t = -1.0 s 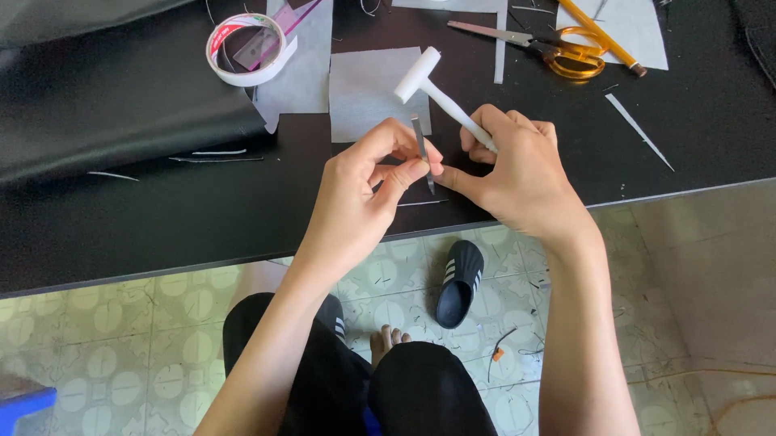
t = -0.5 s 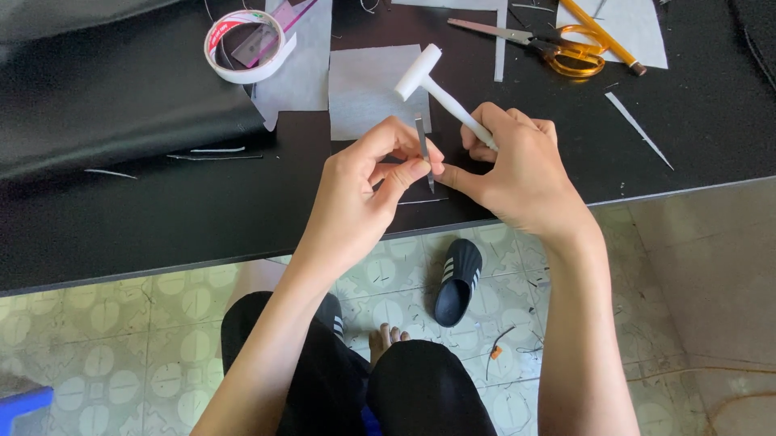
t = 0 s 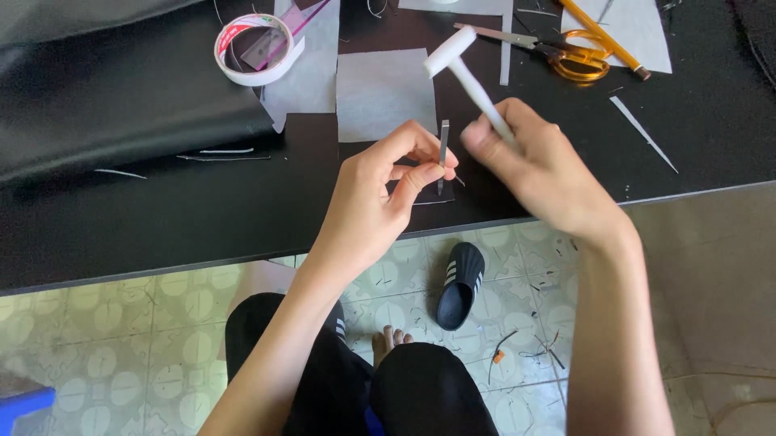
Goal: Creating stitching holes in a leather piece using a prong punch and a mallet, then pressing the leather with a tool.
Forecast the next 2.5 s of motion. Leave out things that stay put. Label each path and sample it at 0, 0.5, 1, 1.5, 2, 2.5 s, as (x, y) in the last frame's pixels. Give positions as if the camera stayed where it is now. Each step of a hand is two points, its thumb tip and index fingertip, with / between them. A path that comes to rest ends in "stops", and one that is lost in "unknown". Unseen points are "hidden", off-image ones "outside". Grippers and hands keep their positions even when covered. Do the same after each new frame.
white plastic mallet: (475, 88) (502, 91) (495, 130) (528, 100) (646, 15) (540, 130)
left hand: (442, 161)/(445, 169) (443, 162)/(444, 170) (440, 162)/(447, 148) (445, 162)/(438, 175) stops
right hand: (475, 130)/(485, 145) (554, 126)/(524, 166) (574, 143)/(576, 195) (610, 147)/(602, 192) (664, 125)/(643, 125) (613, 179)/(607, 183)

